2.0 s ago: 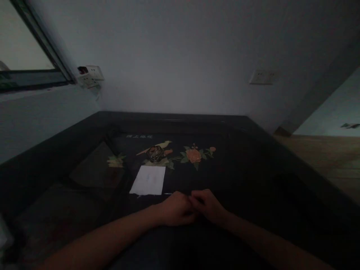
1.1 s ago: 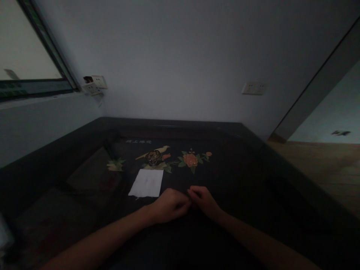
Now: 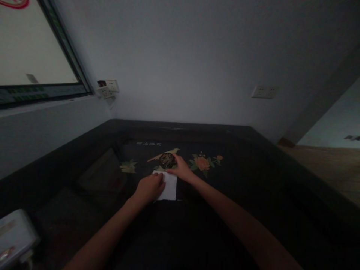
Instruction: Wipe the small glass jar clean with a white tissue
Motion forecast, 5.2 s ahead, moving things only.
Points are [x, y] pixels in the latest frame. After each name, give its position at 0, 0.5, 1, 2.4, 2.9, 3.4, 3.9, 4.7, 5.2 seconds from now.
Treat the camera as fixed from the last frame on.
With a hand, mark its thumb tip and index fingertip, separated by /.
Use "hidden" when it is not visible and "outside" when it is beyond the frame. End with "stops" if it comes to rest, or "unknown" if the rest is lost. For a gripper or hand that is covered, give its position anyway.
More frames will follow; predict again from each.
white paper tissue: [166, 186] [166, 186] [168, 183] [208, 199] [205, 191] [174, 157] [198, 162] [203, 175] [205, 175]
small round glass jar: [167, 160] [165, 159] [170, 160] [202, 164] [201, 165] [203, 165] [198, 168] [204, 174] [204, 173]
left hand: [164, 182]/[161, 183] [163, 187]/[164, 179] [168, 192]/[171, 180] [196, 193]/[198, 181] [193, 185]/[195, 181] [171, 154]/[167, 152] [190, 171]/[193, 170] [198, 189]/[206, 183] [199, 189]/[204, 184]
right hand: [165, 172]/[170, 154] [162, 168]/[167, 150] [165, 168]/[171, 152] [196, 172]/[201, 156] [196, 173]/[200, 156] [197, 175]/[202, 155] [197, 175]/[193, 162] [205, 163]/[198, 164] [205, 163]/[198, 165]

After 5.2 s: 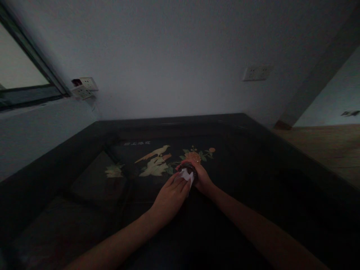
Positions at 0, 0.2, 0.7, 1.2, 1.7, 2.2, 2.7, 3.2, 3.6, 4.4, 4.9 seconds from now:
white paper tissue: [186, 176] [185, 175] [183, 177] [185, 177] [182, 176] [188, 178] [182, 177] [182, 177] [183, 173] [181, 170] [184, 175]
left hand: [186, 189]/[191, 183] [186, 190]/[192, 180] [187, 192]/[192, 186] [189, 195]/[191, 190] [184, 190]/[189, 180] [197, 196]/[199, 184] [188, 197]/[191, 181] [189, 204]/[189, 185] [183, 188]/[189, 183] [185, 181]/[181, 182] [186, 188]/[187, 188]

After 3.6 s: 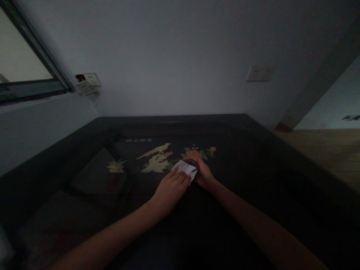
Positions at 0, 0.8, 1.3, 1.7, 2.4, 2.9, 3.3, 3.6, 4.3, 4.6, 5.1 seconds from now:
left hand: [185, 184]/[191, 179] [187, 178]/[183, 178] [188, 185]/[189, 185] [182, 187]/[186, 177] [195, 192]/[197, 182] [184, 184]/[188, 174] [191, 198]/[192, 180] [199, 195]/[201, 179] [183, 185]/[187, 175] [186, 190]/[188, 177] [195, 193]/[198, 181]

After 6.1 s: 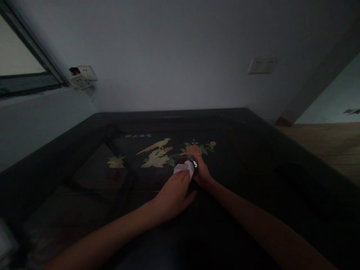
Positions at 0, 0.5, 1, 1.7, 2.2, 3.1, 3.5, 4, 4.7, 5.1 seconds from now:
white paper tissue: [184, 169] [184, 167] [180, 163] [186, 170] [181, 163] [184, 164] [182, 164] [186, 169] [183, 168] [189, 173]
left hand: [194, 192]/[195, 178] [190, 191]/[192, 179] [186, 185]/[187, 170] [194, 195]/[196, 178] [183, 188]/[188, 171] [185, 179]/[191, 170] [184, 181]/[188, 170] [197, 198]/[197, 176] [186, 183]/[189, 175] [197, 193]/[198, 176]

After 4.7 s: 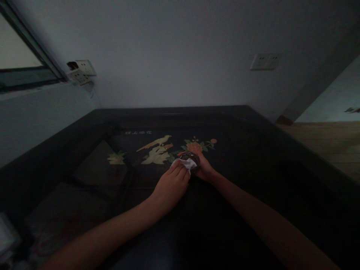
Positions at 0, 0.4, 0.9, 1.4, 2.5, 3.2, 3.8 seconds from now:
white paper tissue: [184, 165] [190, 170] [186, 166] [187, 166] [181, 166] [187, 170] [180, 165]
left hand: [187, 179]/[190, 172] [198, 190]/[199, 172] [185, 180]/[190, 174] [191, 183]/[192, 176] [189, 188]/[190, 171] [195, 193]/[196, 183] [186, 181]/[189, 171]

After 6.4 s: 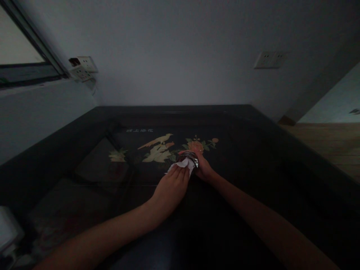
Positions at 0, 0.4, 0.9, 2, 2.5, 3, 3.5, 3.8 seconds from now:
white paper tissue: [182, 165] [185, 166] [189, 169] [185, 163] [179, 153] [186, 158] [183, 161] [181, 157]
left hand: [185, 181]/[190, 170] [191, 188]/[193, 174] [197, 188]/[196, 180] [182, 173]/[184, 173] [184, 160]/[181, 164] [188, 167]/[188, 171] [184, 174]/[188, 174] [182, 172]/[185, 165]
right hand: [193, 146]/[182, 154] [193, 147]/[182, 155] [193, 145]/[182, 154] [195, 144]/[184, 153] [187, 159]/[182, 152] [193, 150]/[183, 150] stops

